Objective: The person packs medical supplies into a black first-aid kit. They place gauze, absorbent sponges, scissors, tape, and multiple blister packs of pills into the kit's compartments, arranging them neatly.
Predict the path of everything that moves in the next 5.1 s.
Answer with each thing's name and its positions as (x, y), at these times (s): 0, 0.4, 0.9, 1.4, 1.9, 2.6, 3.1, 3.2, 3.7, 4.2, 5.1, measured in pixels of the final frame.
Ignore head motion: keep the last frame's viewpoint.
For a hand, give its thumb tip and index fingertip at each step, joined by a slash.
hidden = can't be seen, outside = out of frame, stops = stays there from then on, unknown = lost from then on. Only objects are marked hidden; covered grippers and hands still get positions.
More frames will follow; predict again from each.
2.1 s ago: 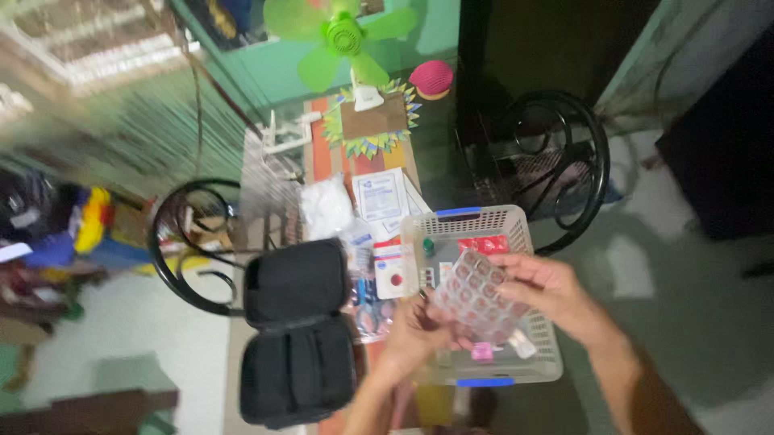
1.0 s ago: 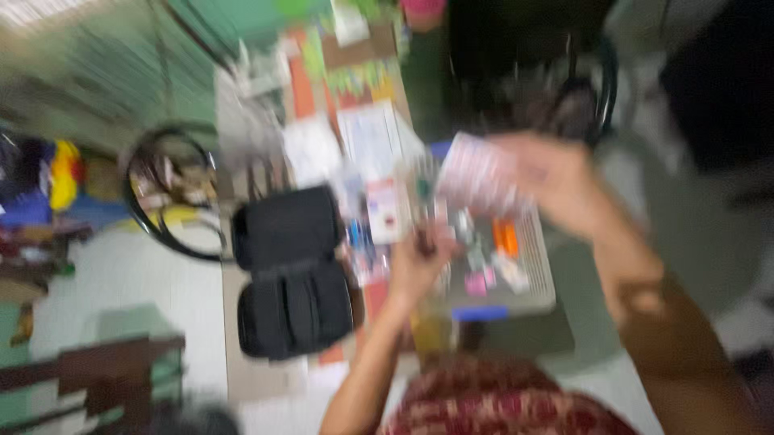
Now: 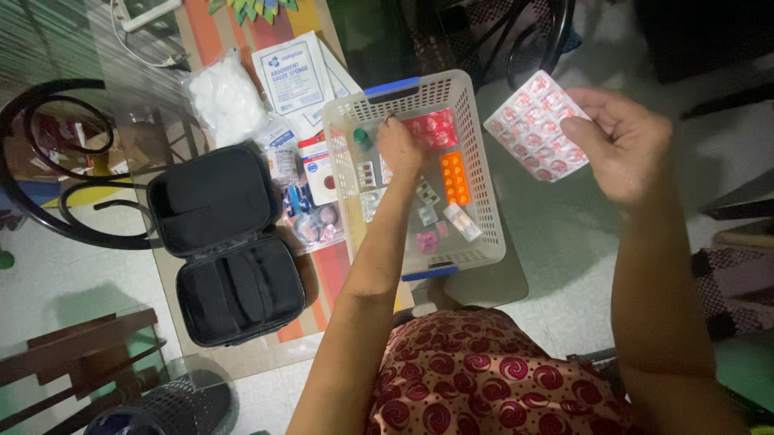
large white blister pack with red print: (541, 126) (540, 115) (549, 116) (550, 138) (537, 139) (531, 139) (536, 129) (534, 132) (490, 144) (473, 159) (535, 156)
red blister pack: (431, 130) (390, 102) (389, 143) (417, 133) (425, 138) stops
orange blister pack: (455, 178) (455, 178) (455, 178) (455, 178) (455, 178) (425, 195) (401, 176) (392, 170) hidden hidden (181, 396)
left hand: (419, 130)/(396, 122) (374, 112)/(369, 121) (373, 122)/(385, 112) (405, 135)/(389, 118) (457, 173)/(452, 155) (460, 171)/(457, 156) (435, 141)/(428, 114) (405, 157)/(395, 119) (303, 302)/(252, 215) (283, 300)/(239, 218) (308, 244)/(279, 184)
right hand: (568, 125)/(562, 99) (574, 116)/(580, 87) (583, 108)/(587, 83) (583, 141)/(583, 116) (566, 134)/(566, 113) (560, 134)/(559, 112) (566, 130)/(574, 101) (565, 131)/(572, 101) (511, 137)/(507, 111) (495, 151)/(494, 127) (571, 162)/(573, 135)

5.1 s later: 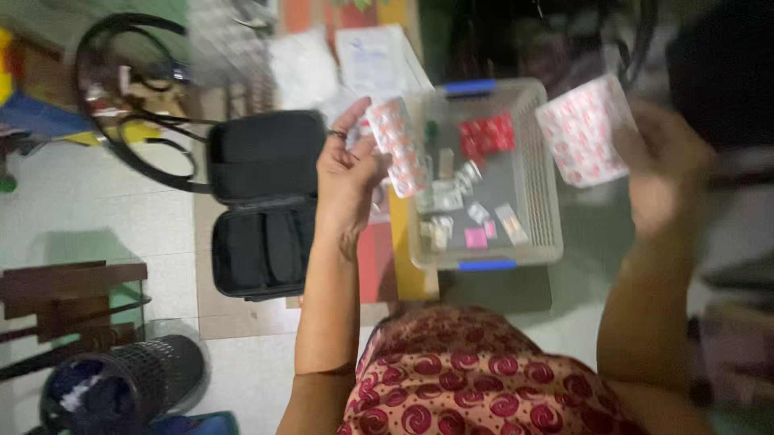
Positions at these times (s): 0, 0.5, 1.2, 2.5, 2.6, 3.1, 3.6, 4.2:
large white blister pack with red print: (588, 132) (535, 178) (531, 163) (492, 128) (495, 134) (486, 159) (500, 167) (479, 166)
orange blister pack: (397, 147) (476, 136) (446, 166) hidden hidden (471, 158) (490, 159) (502, 164)
left hand: (380, 164)/(366, 105) (393, 153)/(383, 94) (391, 174)/(374, 114) (450, 138)/(446, 108) (441, 137)/(451, 113) (464, 161)/(462, 144) (488, 169)/(469, 153) (454, 175)/(456, 160)
right hand: (620, 139)/(625, 118) (558, 152)/(535, 138) (551, 125)/(522, 116) (500, 154)/(505, 127) (508, 159)/(508, 142) (539, 165)/(547, 138) (563, 188)/(568, 173) (478, 208)/(475, 179)

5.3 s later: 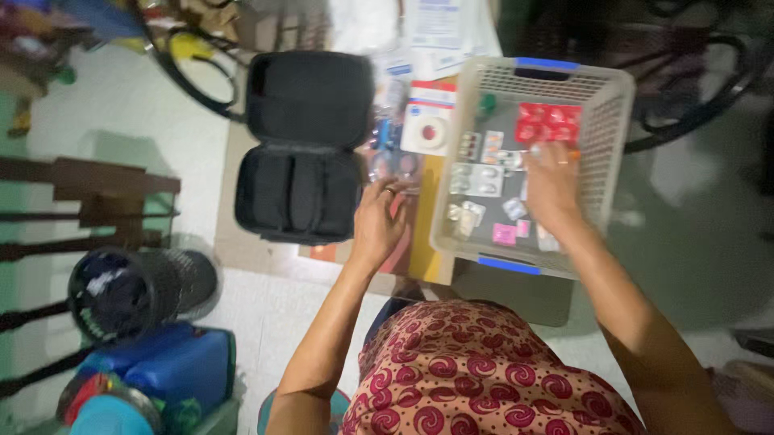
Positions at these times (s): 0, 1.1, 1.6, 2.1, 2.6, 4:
orange blister pack: (571, 156) (550, 176) stops
clear bag of white cotton: (364, 22) (364, 22) (347, 16) (331, 63) (332, 99) (347, 212)
left hand: (404, 199)/(403, 184) (272, 142)/(273, 132) (341, 139)/(333, 120) (327, 119)/(331, 113) (330, 123)/(329, 119) (298, 202)/(293, 197)
right hand: (528, 178)/(521, 155) (405, 43)/(436, 21) (381, 31)/outside (365, 64)/(359, 42) (359, 94)/(350, 76) (367, 199)/(363, 185)

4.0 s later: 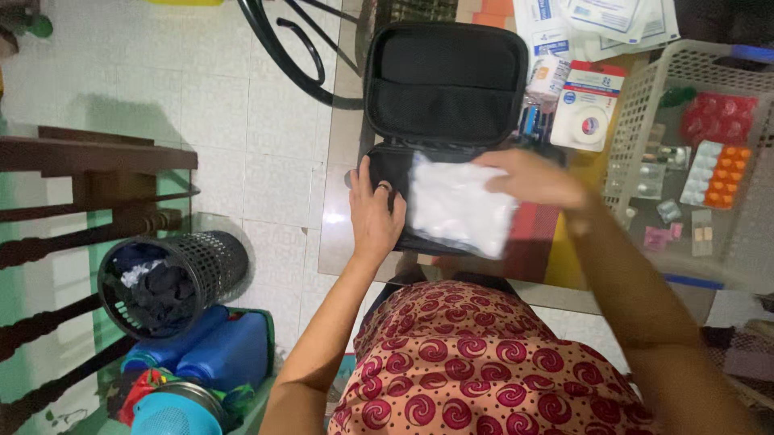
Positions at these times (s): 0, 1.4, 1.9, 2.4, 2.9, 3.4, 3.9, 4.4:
clear bag of white cotton: (461, 205) (433, 198) (445, 202) (451, 164) (443, 165) (416, 166) (419, 180) (408, 164)
black zippered first-aid case: (440, 144) (440, 144) (440, 144) (440, 144) (440, 144) (440, 144) (447, 125) (437, 107)
left hand: (397, 197)/(389, 190) (415, 199)/(398, 196) (412, 197)/(401, 193) (411, 162)/(406, 169) (417, 157)/(405, 156) (423, 161)/(410, 156) (383, 166)/(393, 138) (369, 156)/(377, 121)
right hand: (492, 190)/(474, 172) (446, 182)/(451, 179) (440, 186)/(453, 174) (460, 181)/(483, 164) (430, 178)/(431, 138) (402, 178)/(394, 154) (431, 193)/(420, 167) (422, 189)/(417, 160)

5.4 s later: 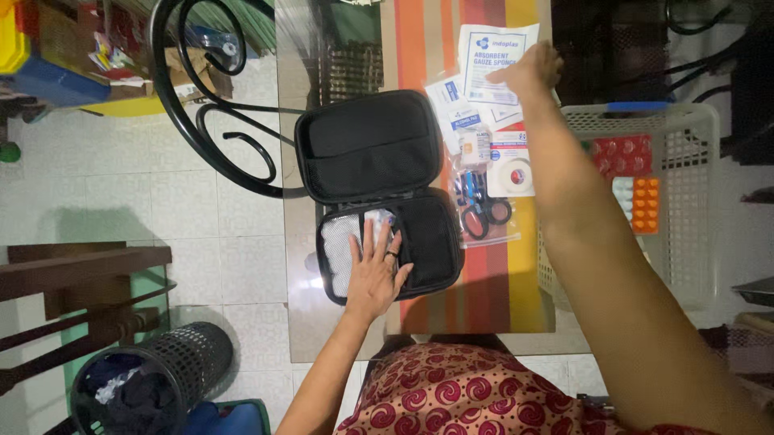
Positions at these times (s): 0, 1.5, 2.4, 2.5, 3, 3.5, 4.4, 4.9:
stack of absorbent gauze sponge packets: (497, 63) (541, 6) (518, 210) (514, 271) (407, 320) (395, 313) (443, 290) (407, 301)
left hand: (409, 264)/(395, 234) (462, 63)/(456, 36) (430, 154)/(410, 136) (396, 191)/(373, 181) (380, 261)/(365, 258) (367, 271)/(360, 270) (404, 285)/(392, 271) (399, 282)/(386, 273)
right hand: (492, 78)/(541, 47) (528, 47)/(528, 17) (511, 170)/(517, 132) (503, 200)/(506, 159) (436, 255)/(435, 224) (420, 255)/(416, 230) (463, 241)/(472, 212) (432, 253)/(433, 230)

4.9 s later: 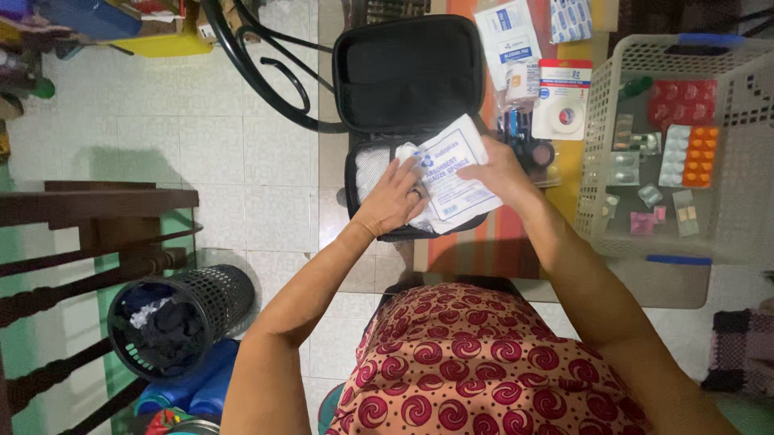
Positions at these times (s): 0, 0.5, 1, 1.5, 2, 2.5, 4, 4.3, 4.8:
stack of absorbent gauze sponge packets: (449, 173) (444, 168) (445, 132) outside (370, 32) (358, 43) (373, 48) stops
zip bag of alcohol pads: (508, 35) (508, 35) (508, 35) (508, 35) (508, 35) (508, 35) (500, 38) (504, 5) outside
left hand: (424, 204)/(412, 196) (423, 201)/(411, 194) (433, 149)/(426, 134) (382, 88)/(376, 58) (387, 84)/(391, 69) (387, 77)/(388, 65) (398, 83)/(380, 44) (386, 87)/(378, 80) (372, 66)/(378, 55)
right hand: (459, 173)/(461, 153) (459, 168)/(469, 146) (461, 143)/(465, 106) (463, 8)/outside (402, 42)/(394, 23) (395, 65)/(390, 43) (497, 47)/(520, 4) outside outside

